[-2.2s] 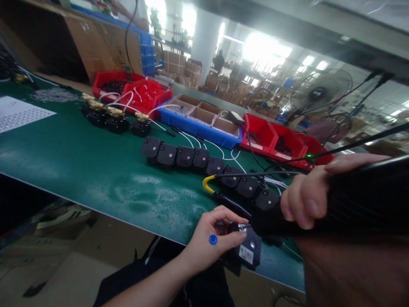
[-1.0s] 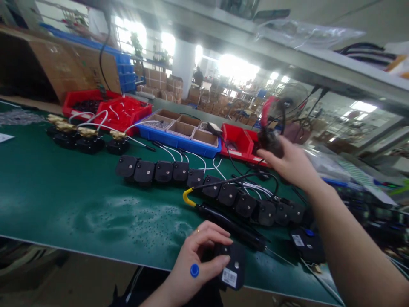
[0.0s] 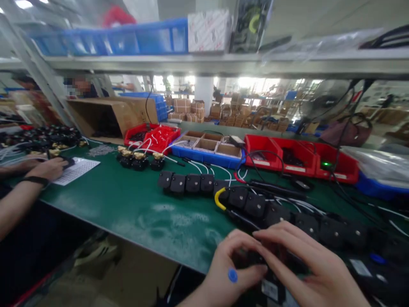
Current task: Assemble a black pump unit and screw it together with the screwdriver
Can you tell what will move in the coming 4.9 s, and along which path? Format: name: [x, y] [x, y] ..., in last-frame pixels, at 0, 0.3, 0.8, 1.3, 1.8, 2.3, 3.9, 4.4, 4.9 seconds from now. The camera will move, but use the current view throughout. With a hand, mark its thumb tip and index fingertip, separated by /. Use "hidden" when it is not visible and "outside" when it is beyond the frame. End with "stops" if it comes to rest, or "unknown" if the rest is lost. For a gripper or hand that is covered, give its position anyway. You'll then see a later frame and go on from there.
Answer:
black pump unit with barcode label: [267, 281] [277, 296] [298, 303] outside [307, 306] [309, 306] hidden outside outside
small round blue cap: [233, 275] [245, 295] outside [294, 291] [293, 293] [293, 293] hidden hidden hidden
left hand: [275, 278]/[267, 262] [281, 286]/[281, 277] [286, 294]/[293, 282] [289, 298]/[297, 281] [290, 296]/[292, 278] [292, 298]/[294, 281] [262, 261]/[261, 266] unknown
right hand: [263, 251]/[253, 247] [253, 292]/[249, 288] outside [305, 296]/outside [302, 299]/outside [301, 298]/outside unknown

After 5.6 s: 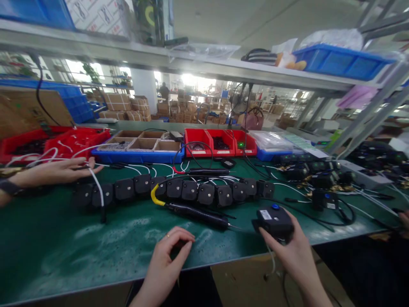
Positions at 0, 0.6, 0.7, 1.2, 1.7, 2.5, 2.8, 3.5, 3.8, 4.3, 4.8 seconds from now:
black pump unit with barcode label: [275, 223] [174, 236] [171, 237] [165, 262] [166, 267] [180, 268] [181, 283] [182, 247] stops
small round blue cap: [275, 206] [170, 217] [168, 216] [156, 250] [156, 256] [167, 251] [164, 283] [187, 257] stops
left hand: [193, 240]/[195, 246] [177, 261]/[169, 223] [171, 262]/[166, 223] [169, 292]/[165, 237] [171, 297]/[163, 242] outside/[174, 242] outside/[194, 262] [178, 263]/[173, 227] [176, 264]/[172, 231] stops
right hand: [259, 226]/[273, 207] [167, 251]/[173, 222] [164, 252]/[173, 220] [171, 287]/[161, 242] [173, 290]/[160, 246] [167, 279]/[172, 245] unknown

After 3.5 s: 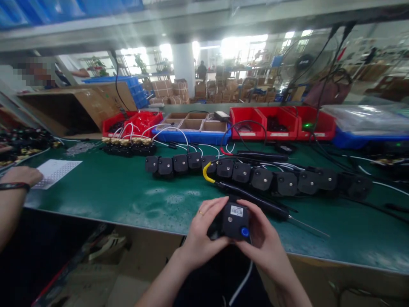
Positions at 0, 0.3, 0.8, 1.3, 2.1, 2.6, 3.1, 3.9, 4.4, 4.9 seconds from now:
black pump unit with barcode label: [236, 222] [237, 223] [235, 224] [234, 222] [221, 217] [222, 220] stops
small round blue cap: [245, 232] [247, 233] [245, 234] [243, 232] [230, 223] [232, 226] stops
black tweezers: hidden hidden hidden hidden [305, 210] [310, 216] [296, 223] [277, 230] [274, 228] [271, 227]
left hand: [232, 234]/[229, 201] [231, 235]/[230, 204] [230, 236]/[228, 204] [229, 235]/[226, 203] [229, 225]/[234, 219] [231, 233]/[235, 220] [234, 233]/[237, 222] [233, 233]/[230, 215] [236, 233]/[233, 220] [234, 232]/[228, 217]
right hand: [232, 234]/[236, 204] [234, 236]/[237, 203] [234, 239]/[238, 204] [234, 235]/[237, 202] [292, 205]/[289, 205] [323, 228]/[326, 225] [288, 225]/[282, 232] [265, 228]/[261, 232] unknown

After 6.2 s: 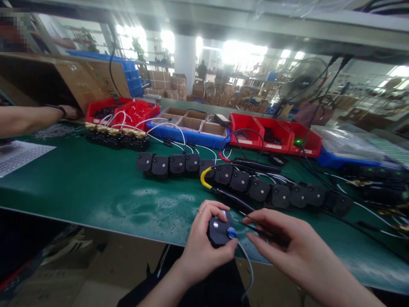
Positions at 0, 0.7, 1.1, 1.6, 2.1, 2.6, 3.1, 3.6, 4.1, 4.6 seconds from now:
black electric screwdriver with red cable end: [257, 165] [257, 165] [257, 165] [257, 165] [257, 165] [257, 165] [257, 165] [257, 165] [256, 165] [259, 152]
black pump unit with barcode label: [220, 230] [229, 239] [229, 239] [228, 238] [229, 239] [226, 235] [224, 234] [218, 224] stops
small round blue cap: [232, 233] [242, 243] hidden hidden hidden [243, 240] [217, 260] [208, 249] stops
black tweezers: [267, 233] [253, 240] [252, 240] [248, 240] [248, 242] [265, 241] [278, 223] [301, 220] [309, 230] [309, 230]
left hand: [228, 240]/[224, 225] [237, 247]/[234, 233] [238, 248]/[234, 233] [235, 248]/[232, 232] [236, 251]/[234, 235] [237, 247]/[231, 231] [234, 247]/[229, 229] [226, 233]/[227, 229] [224, 233]/[226, 226] [223, 237]/[225, 227]
right hand: [246, 233]/[243, 234] [246, 239]/[242, 246] [249, 240]/[242, 247] [247, 240]/[238, 247] [248, 243]/[243, 249] [241, 242]/[247, 251] [265, 226]/[263, 226] [294, 215]/[286, 213] [259, 163]/[255, 156] [249, 151]/[246, 144]

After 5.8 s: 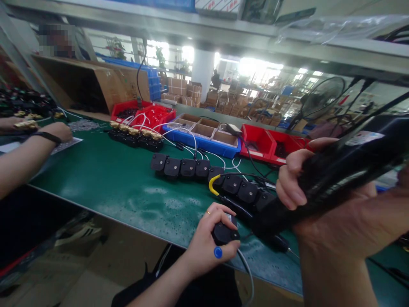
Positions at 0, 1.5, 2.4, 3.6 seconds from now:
black electric screwdriver with red cable end: [332, 177] [328, 187] [277, 135] [267, 176]
black pump unit with barcode label: [225, 230] [230, 231] [226, 233] [242, 232]
small round blue cap: [218, 252] [231, 253] [220, 256] [239, 254]
left hand: [234, 244]/[234, 233] [238, 235]/[236, 229] [234, 244]/[232, 233] [246, 241]/[253, 220]
right hand: outside/[324, 147] outside/[303, 171] [260, 141]/[271, 142] [262, 244]/[254, 242]

